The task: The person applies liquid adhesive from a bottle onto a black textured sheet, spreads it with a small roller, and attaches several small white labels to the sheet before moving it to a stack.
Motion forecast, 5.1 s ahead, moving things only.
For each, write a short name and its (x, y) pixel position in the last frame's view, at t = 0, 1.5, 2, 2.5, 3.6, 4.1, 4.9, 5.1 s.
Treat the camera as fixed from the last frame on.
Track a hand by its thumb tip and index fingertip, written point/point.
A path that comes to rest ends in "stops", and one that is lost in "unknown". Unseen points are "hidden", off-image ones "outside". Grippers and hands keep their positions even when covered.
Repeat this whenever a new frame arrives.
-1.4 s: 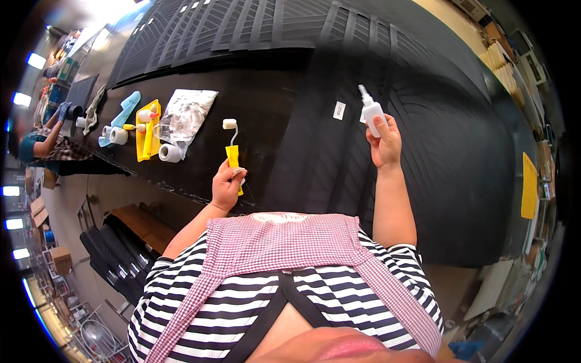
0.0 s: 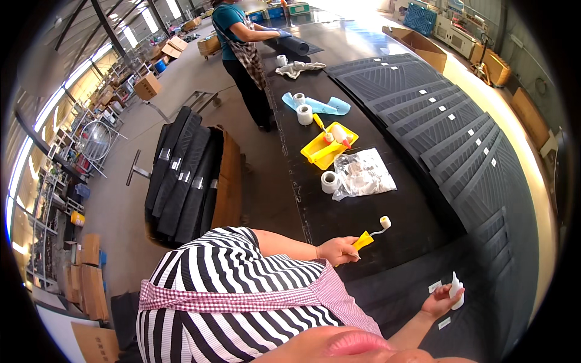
white squeeze glue bottle: (457, 293) hidden (451, 303) (449, 307) (445, 275) stops
right hand: (463, 289)/(454, 284) (460, 306)/(449, 298) (456, 305)/(444, 301) (458, 310)/(447, 304) (441, 264)/(442, 267) stops

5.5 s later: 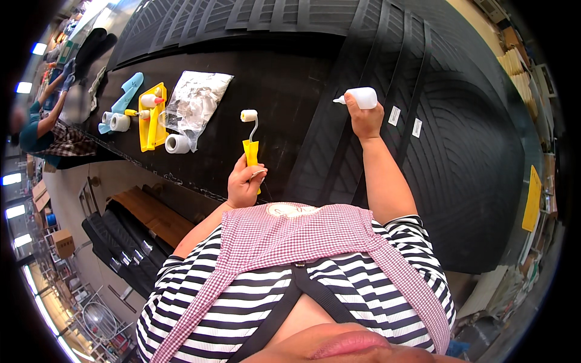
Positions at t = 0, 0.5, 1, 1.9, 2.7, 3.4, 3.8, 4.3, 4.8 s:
white squeeze glue bottle: (360, 98) (374, 99) (371, 97) (362, 101) (366, 94) (368, 97) (377, 103) (437, 166) (437, 168)
small yellow-handled roller: (251, 150) (251, 150) (251, 150) (250, 149) (251, 149) (251, 150) (251, 150) (250, 147) (297, 128)
bunch of small white labels: (259, 172) (258, 172) (259, 172) (258, 172) (258, 172) (259, 172) (258, 172) (255, 168) (294, 144)
left hand: (265, 173)/(263, 169) (265, 173)/(263, 170) (265, 173)/(264, 170) (265, 173)/(264, 170) (265, 173)/(263, 170) (265, 172)/(263, 169) (265, 172)/(263, 169) (263, 169)/(261, 164) (302, 142)/(307, 139)
right hand: (347, 95)/(352, 96) (359, 94)/(364, 94) (358, 92)/(364, 94) (347, 99)/(355, 100) (354, 90)/(359, 91) (353, 93)/(357, 94) (371, 98)/(368, 99) (445, 167)/(434, 166) (442, 168)/(423, 161)

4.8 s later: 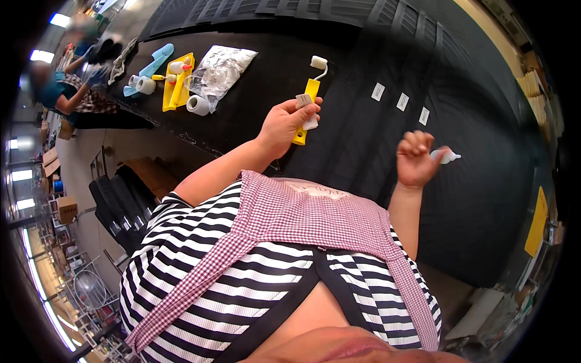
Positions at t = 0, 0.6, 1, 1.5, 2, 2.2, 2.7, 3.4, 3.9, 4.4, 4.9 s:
small yellow-handled roller: (310, 94) (314, 102) (315, 98) (292, 98) (294, 100) (294, 99) (294, 100) (318, 98) (294, 109) (332, 111) (346, 103)
small white label: hidden (323, 110) (324, 120) (341, 98) (352, 81) stops
bunch of small white labels: (306, 108) (312, 110) (315, 115) (293, 118) (294, 121) (294, 121) (293, 121) (312, 117) (289, 127) (326, 128) (309, 127)
left hand: (313, 106)/(318, 106) (317, 109)/(322, 114) (323, 117)/(323, 119) (299, 120)/(299, 116) (300, 123)/(301, 119) (300, 124)/(301, 119) (299, 124)/(301, 120) (314, 115)/(321, 118) (293, 123)/(300, 125) (328, 122)/(336, 123) (316, 126)/(321, 118)
right hand: (446, 150)/(427, 140) (321, 115)/(327, 119) (330, 111)/(333, 110) (352, 94)/(354, 95) (360, 77)/(362, 78) (361, 75)/(362, 77) (354, 82)/(358, 77) (343, 148)/(346, 148) (439, 161)/(457, 170) (317, 150)/(341, 123) (334, 120)/(351, 100)

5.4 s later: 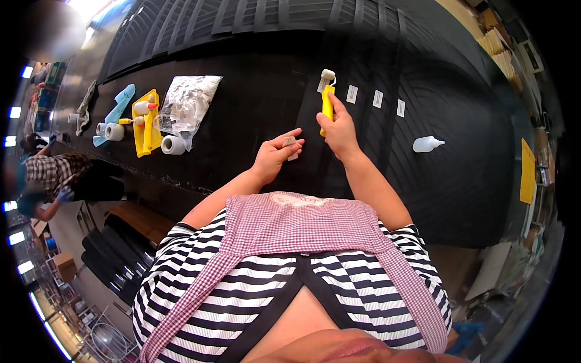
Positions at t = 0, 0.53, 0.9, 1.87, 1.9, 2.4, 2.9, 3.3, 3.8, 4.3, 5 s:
white squeeze glue bottle: (427, 144) (427, 144) (427, 144) (427, 144) (427, 144) (427, 144) (429, 135) (281, 144) (261, 153) (251, 154) (246, 151)
small yellow-handled roller: (328, 100) (326, 107) (331, 96) (325, 131) (323, 132) (281, 137) (239, 140) (225, 148) (223, 154) stops
bunch of small white labels: (290, 146) (291, 146) (291, 146) (290, 147) (291, 147) (288, 159) (248, 151) (234, 160) (188, 122) hidden hidden
left hand: (298, 145)/(301, 134) (298, 145)/(300, 132) (298, 145)/(301, 131) (298, 147)/(302, 135) (299, 149)/(303, 137) (295, 160)/(300, 162) (254, 159)/(253, 156) (234, 167)/(233, 162) (185, 125)/(187, 124) (187, 116)/(188, 106) (139, 142)/(160, 126)
right hand: (321, 115)/(330, 95) (318, 123)/(328, 102) (323, 114)/(332, 93) (319, 156)/(329, 130) (317, 161)/(328, 134) (360, 168)/(366, 170) (412, 128)/(422, 127) (274, 152)/(277, 135) (257, 158)/(262, 146) (249, 159)/(253, 147) (402, 181)/(383, 140)

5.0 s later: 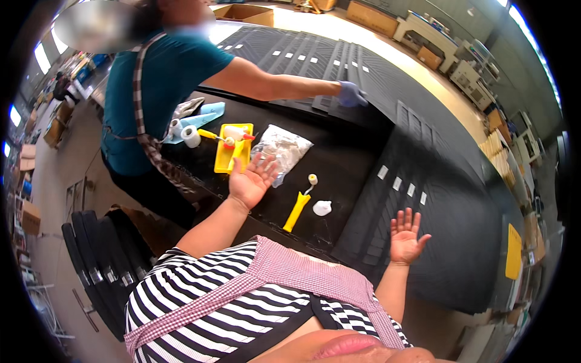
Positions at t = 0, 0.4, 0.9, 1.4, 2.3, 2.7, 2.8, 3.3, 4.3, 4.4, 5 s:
bunch of black textured sheets: (431, 216) (431, 216) (440, 213) (440, 223) (439, 224) (439, 222) (438, 221) (440, 229) (459, 235) (463, 233) (469, 165)
left hand: (234, 157)/(261, 154) (249, 148)/(281, 145) (327, 247)/(325, 253) (372, 267)/(369, 255) (417, 269)/(415, 264) (425, 269)/(422, 259) (412, 270)/(407, 261) (387, 272)/(388, 267) (475, 247)/(474, 235) (484, 244)/(484, 231) (484, 129)/(482, 118)
right hand: (429, 236)/(416, 212) (448, 286)/(443, 274) (448, 299)/(440, 299) (465, 289)/(457, 283) (456, 291)/(450, 287) (473, 299)/(467, 291) (473, 298)/(467, 290) (476, 294)/(471, 288) (470, 298)/(465, 295) (470, 298)/(465, 295) (483, 214)/(478, 212)

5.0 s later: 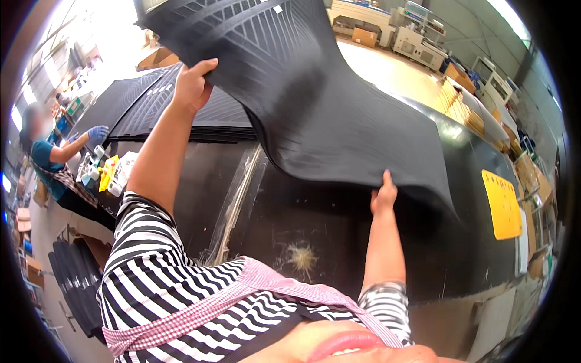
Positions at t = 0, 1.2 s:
bunch of black textured sheets: (327, 113) (282, 106)
left hand: (209, 59)/(210, 49) (199, 125)/(194, 128)
right hand: (385, 173)/(380, 173) (385, 88)/(386, 94)

